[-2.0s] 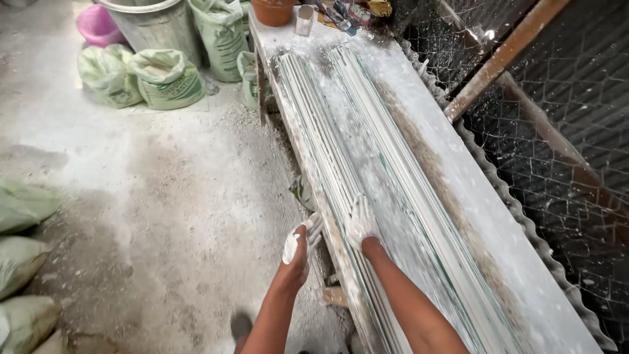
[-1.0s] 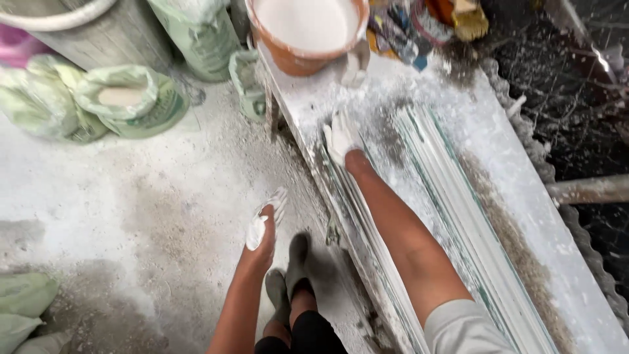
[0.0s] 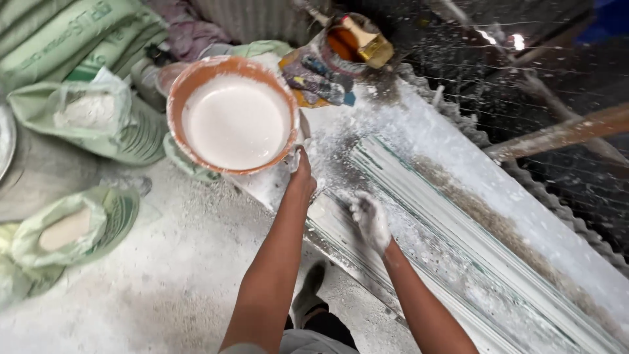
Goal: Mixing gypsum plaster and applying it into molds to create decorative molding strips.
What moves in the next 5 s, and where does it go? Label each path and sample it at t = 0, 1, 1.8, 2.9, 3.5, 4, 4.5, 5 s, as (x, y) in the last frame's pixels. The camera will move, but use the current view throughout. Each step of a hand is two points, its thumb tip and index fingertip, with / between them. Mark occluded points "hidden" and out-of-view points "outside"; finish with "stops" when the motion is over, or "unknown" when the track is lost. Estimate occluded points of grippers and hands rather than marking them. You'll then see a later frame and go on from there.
plaster-coated plastic scoop: (302, 133) (240, 76) (227, 136) (330, 111) (345, 121) (349, 128) (410, 176) (542, 275)
left hand: (301, 147)/(301, 159) (220, 93)/(213, 83) (219, 128)/(217, 122) (296, 103)/(297, 105) (327, 119)/(323, 116) (331, 126)/(327, 115) (388, 170)/(387, 154) (503, 250)/(504, 236)
right hand: (369, 195)/(358, 192) (432, 244)/(425, 233) (433, 258)/(427, 251) (444, 264)/(439, 258) (456, 283)/(454, 275) (461, 291)/(458, 283) (487, 331)/(485, 322) outside

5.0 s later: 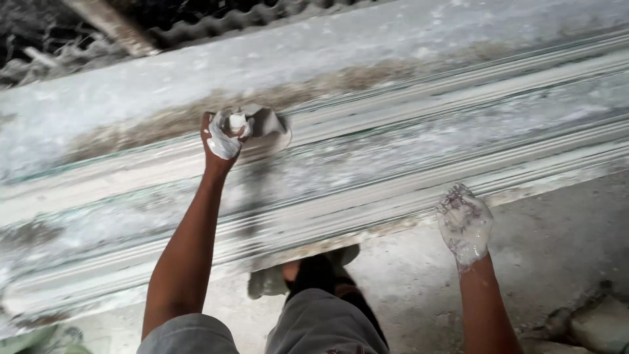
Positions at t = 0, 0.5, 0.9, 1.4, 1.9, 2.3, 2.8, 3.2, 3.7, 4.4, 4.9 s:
plaster-coated plastic scoop: (258, 125) (456, 65) (617, 22) outside outside outside outside outside (417, 169) (137, 238) (26, 233)
left hand: (249, 123)/(233, 112) (452, 68)/(438, 53) (614, 35)/(617, 9) outside outside outside outside outside (428, 179)/(402, 179) (148, 254)/(137, 251) (27, 253)/(16, 249)
right hand: (467, 196)/(459, 189) outside outside outside outside outside outside outside (457, 59)/(463, 62) (210, 96)/(220, 109) (78, 106)/(92, 124)

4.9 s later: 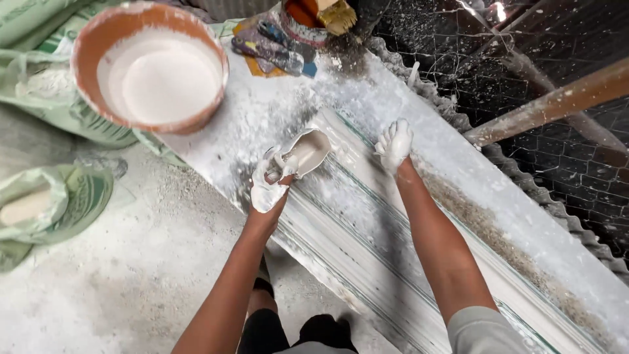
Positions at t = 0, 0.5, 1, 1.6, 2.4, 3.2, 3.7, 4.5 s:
plaster-coated plastic scoop: (305, 153) (306, 122) (163, 72) (183, 115) (223, 102) (259, 173) (284, 196) outside
left hand: (293, 167)/(279, 149) (294, 136)/(281, 114) (162, 78)/(144, 55) (184, 109)/(176, 99) (177, 85)/(199, 97) (250, 167)/(248, 160) (283, 190)/(280, 172) outside/(512, 353)
right hand: (403, 116)/(397, 134) (395, 124)/(394, 137) (390, 159)/(378, 160) (388, 187)/(379, 187) (409, 280)/(403, 274) outside/(412, 349) outside outside

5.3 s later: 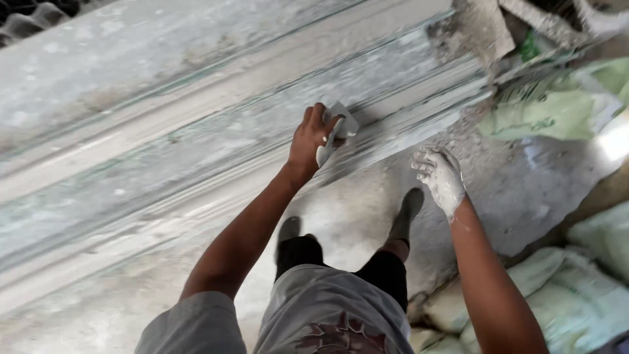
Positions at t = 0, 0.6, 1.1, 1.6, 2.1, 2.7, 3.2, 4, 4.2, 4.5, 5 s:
plaster-coated plastic scoop: (340, 123) (485, 72) (456, 72) (345, 122) (187, 195) (44, 261) outside outside outside outside outside
left hand: (342, 141)/(340, 116) (496, 78)/(486, 53) (465, 72)/(451, 55) (342, 120)/(330, 106) (186, 198)/(170, 186) (24, 269)/(2, 270) outside outside outside outside outside
right hand: (430, 154)/(426, 150) (481, 65)/(463, 74) (489, 55)/(476, 65) (470, 35)/(477, 41) (323, 78)/(330, 95) (158, 117)/(168, 133) outside outside outside outside outside

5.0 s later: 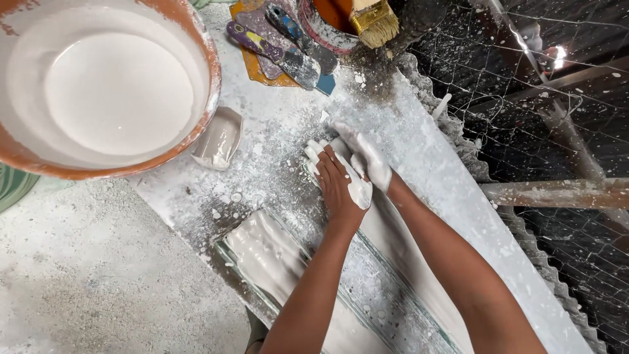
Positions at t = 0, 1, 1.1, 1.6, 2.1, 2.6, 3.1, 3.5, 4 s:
left hand: (366, 176)/(326, 146) (431, 298)/(402, 272) (451, 319)/(425, 299) outside outside outside outside outside outside
right hand: (359, 134)/(337, 124) (427, 302)/(414, 270) (448, 325)/(434, 295) outside outside outside outside outside outside

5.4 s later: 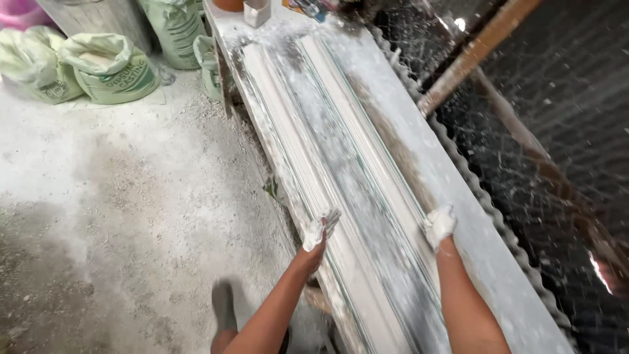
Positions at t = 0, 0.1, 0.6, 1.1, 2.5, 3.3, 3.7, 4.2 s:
left hand: (325, 222)/(334, 216) (307, 197)/(317, 192) (243, 107)/(259, 103) (248, 79)/(248, 79) (340, 194)/(320, 169) outside outside outside
right hand: (451, 203)/(440, 215) (432, 171)/(420, 185) (347, 76)/(342, 84) (292, 33)/(285, 42) (323, 169)/(324, 155) outside outside outside

